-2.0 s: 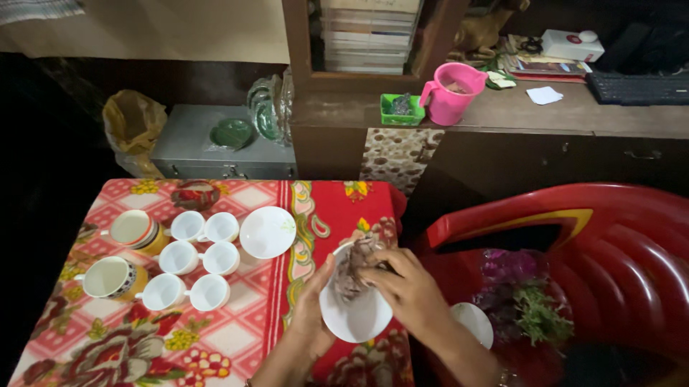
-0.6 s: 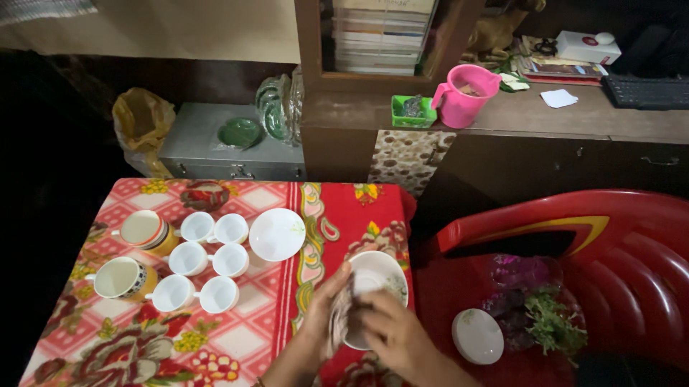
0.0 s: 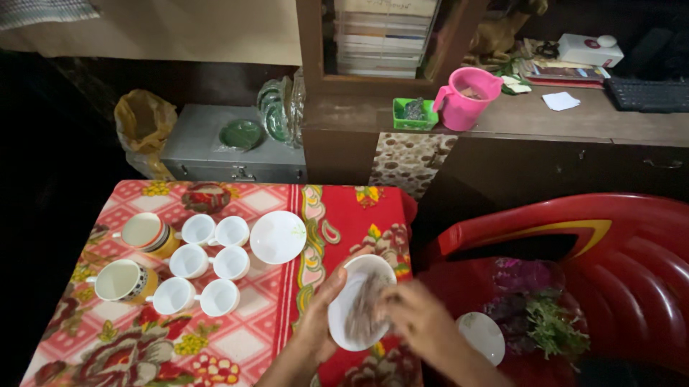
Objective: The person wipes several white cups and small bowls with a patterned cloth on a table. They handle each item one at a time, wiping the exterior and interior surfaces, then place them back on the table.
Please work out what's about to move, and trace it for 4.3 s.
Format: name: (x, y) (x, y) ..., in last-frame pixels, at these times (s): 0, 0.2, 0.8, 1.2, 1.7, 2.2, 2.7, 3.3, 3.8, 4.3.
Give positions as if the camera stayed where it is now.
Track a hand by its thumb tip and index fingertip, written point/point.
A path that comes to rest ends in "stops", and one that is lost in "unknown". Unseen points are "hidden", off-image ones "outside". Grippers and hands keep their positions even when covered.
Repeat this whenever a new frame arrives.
white saucer with green leaf print: (362, 302) (375, 302) (352, 298) (360, 305) (354, 285) (386, 277) (377, 273) (383, 272) (354, 272) (353, 278)
patterned cloth: (367, 309) (347, 315) (367, 309) (342, 285) (329, 323) (414, 251) (383, 266) (355, 276) (463, 240) (498, 235)
left hand: (338, 274)/(368, 257) (348, 267)/(379, 270) (324, 268)/(353, 254) (331, 267)/(355, 264) (311, 248)/(341, 235) (361, 286)/(372, 263) (344, 280)/(365, 270) (351, 286)/(356, 273) (319, 272)/(333, 259) (316, 279)/(334, 267)
right hand: (385, 318)/(374, 307) (366, 325)/(362, 314) (385, 336)/(374, 320) (364, 306)/(355, 294) (350, 345)/(331, 313) (421, 240)/(414, 231) (388, 250)/(384, 218) (379, 283)/(359, 259) (484, 225)/(467, 222) (522, 231)/(515, 227)

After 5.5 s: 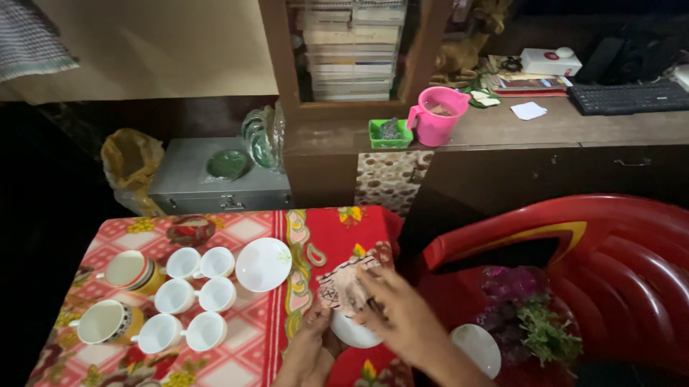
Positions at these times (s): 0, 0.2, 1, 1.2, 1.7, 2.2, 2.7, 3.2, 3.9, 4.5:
white saucer with green leaf print: (360, 306) (365, 309) (372, 303) (366, 306) (363, 303) (359, 296) (358, 290) (371, 289) (366, 298) (364, 289)
patterned cloth: (351, 282) (361, 286) (338, 291) (361, 268) (363, 268) (362, 266) (351, 278) (336, 287) (346, 257) (333, 263)
left hand: (327, 304)/(338, 289) (328, 302)/(344, 294) (335, 310)/(344, 291) (330, 305)/(349, 292) (328, 303)/(347, 287) (324, 296)/(341, 283) (320, 295)/(341, 283) (332, 300)/(343, 283) (330, 292)/(353, 276) (332, 296)/(349, 278)
right hand: (358, 311)/(358, 266) (380, 312)/(368, 260) (344, 314)/(333, 281) (365, 271)/(355, 250) (367, 273)/(359, 247) (365, 277)/(358, 245) (350, 296)/(342, 260) (345, 304)/(338, 271) (352, 272)/(346, 246) (342, 287)/(336, 252)

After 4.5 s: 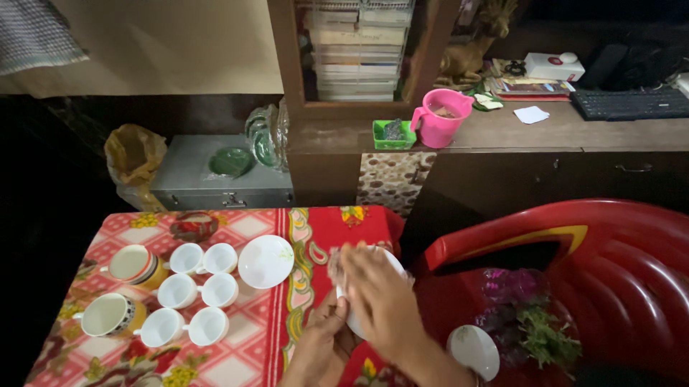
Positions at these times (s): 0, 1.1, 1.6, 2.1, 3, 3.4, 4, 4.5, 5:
white saucer with green leaf print: (371, 292) (299, 328) (285, 331) (282, 321) (284, 318) (303, 332) (310, 318) (312, 315) (311, 308)
patterned cloth: (343, 266) (302, 355) (274, 311) (277, 346) (290, 325) (289, 282) (340, 319) (327, 310) (315, 295)
left hand: (340, 298)/(356, 281) (243, 285)/(297, 274) (259, 288)/(290, 282) (250, 283)/(289, 268) (254, 282)/(290, 266) (284, 311)/(298, 286) (300, 310)/(280, 256) (307, 303)/(311, 287) (306, 313)/(310, 304)
right hand: (352, 289)/(346, 255) (285, 384)/(299, 360) (268, 346)/(268, 299) (310, 361)/(282, 336) (335, 344)/(295, 325) (293, 310)/(287, 271) (335, 290)/(343, 277) (325, 288)/(321, 271) (324, 295)/(318, 278)

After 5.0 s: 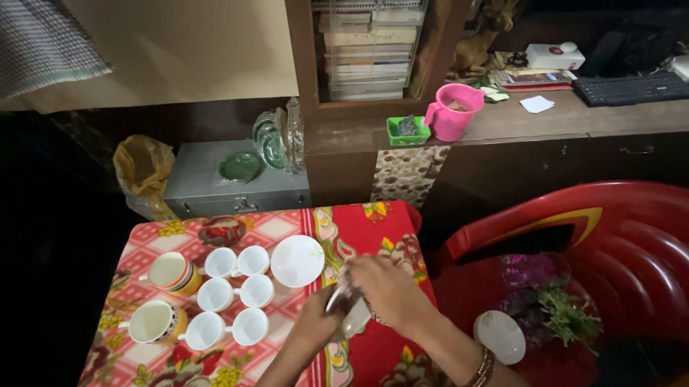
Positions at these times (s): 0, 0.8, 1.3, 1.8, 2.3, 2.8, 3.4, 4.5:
white saucer with green leaf print: (348, 301) (353, 305) (332, 279) (344, 291) (343, 290) (345, 293) (356, 296) (355, 299)
patterned cloth: (355, 287) (363, 284) (403, 279) (330, 297) (344, 302) (356, 298) (361, 273) (343, 270)
left hand: (344, 306)/(345, 297) (347, 304)/(351, 289) (309, 272)/(311, 259) (299, 272)/(332, 269) (298, 273)/(330, 268) (303, 272)/(334, 267) (310, 267)/(343, 265) (319, 272)/(348, 268)
right hand: (364, 286)/(357, 271) (363, 279)/(359, 262) (401, 265)/(404, 242) (347, 307)/(338, 302) (369, 306)/(348, 304) (380, 300)/(357, 297) (374, 281)/(365, 278) (352, 281)/(343, 269)

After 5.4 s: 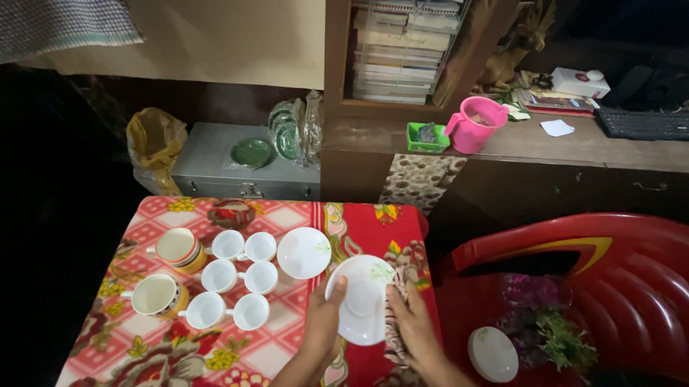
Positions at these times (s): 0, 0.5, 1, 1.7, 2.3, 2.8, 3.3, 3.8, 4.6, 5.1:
white saucer with green leaf print: (362, 300) (365, 295) (374, 267) (351, 287) (346, 293) (352, 302) (355, 306) (367, 313) (389, 295) (382, 291)
patterned cloth: (395, 316) (385, 322) (401, 292) (385, 301) (388, 311) (354, 286) (361, 317) (372, 290) (422, 266) (379, 252)
left hand: (343, 277)/(346, 267) (351, 296)/(349, 265) (362, 281)/(337, 248) (338, 281)/(334, 257) (317, 271)/(346, 268) (307, 272)/(348, 264) (308, 280)/(351, 272) (333, 286)/(363, 281) (365, 307)/(378, 289) (347, 295)/(371, 283)
right hand: (389, 289)/(385, 278) (389, 290)/(389, 277) (403, 258)/(399, 251) (382, 266)/(384, 256) (377, 267)/(376, 268) (360, 317)/(353, 265) (392, 327)/(371, 322) (388, 311)/(373, 300) (422, 243)/(413, 241) (380, 272)/(368, 247)

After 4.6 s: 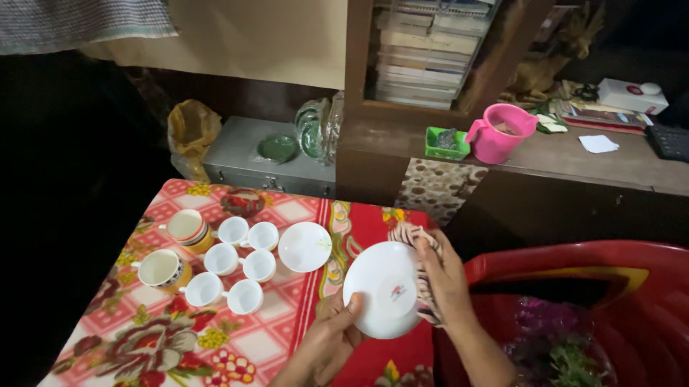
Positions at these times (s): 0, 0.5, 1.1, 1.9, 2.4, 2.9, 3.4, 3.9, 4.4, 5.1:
white saucer with green leaf print: (383, 290) (378, 287) (385, 285) (391, 296) (388, 289) (377, 306) (374, 312) (374, 317) (384, 319) (384, 315)
patterned cloth: (420, 266) (375, 244) (402, 252) (402, 280) (430, 291) (366, 337) (382, 283) (378, 284) (388, 268) (410, 307)
left hand: (357, 298)/(373, 283) (342, 285)/(369, 277) (351, 281)/(377, 274) (355, 292)/(380, 283) (347, 284)/(373, 276) (361, 275)/(380, 283) (349, 269)/(377, 269) (347, 272)/(374, 273) (369, 295)/(380, 282) (379, 305)/(383, 300)
right hand: (422, 243)/(415, 241) (373, 265)/(364, 239) (406, 269)/(406, 236) (401, 262)/(396, 237) (429, 269)/(423, 250) (386, 361)/(372, 330) (382, 321)/(381, 282) (390, 307)/(378, 287) (408, 291)/(392, 274) (403, 289)/(403, 278)

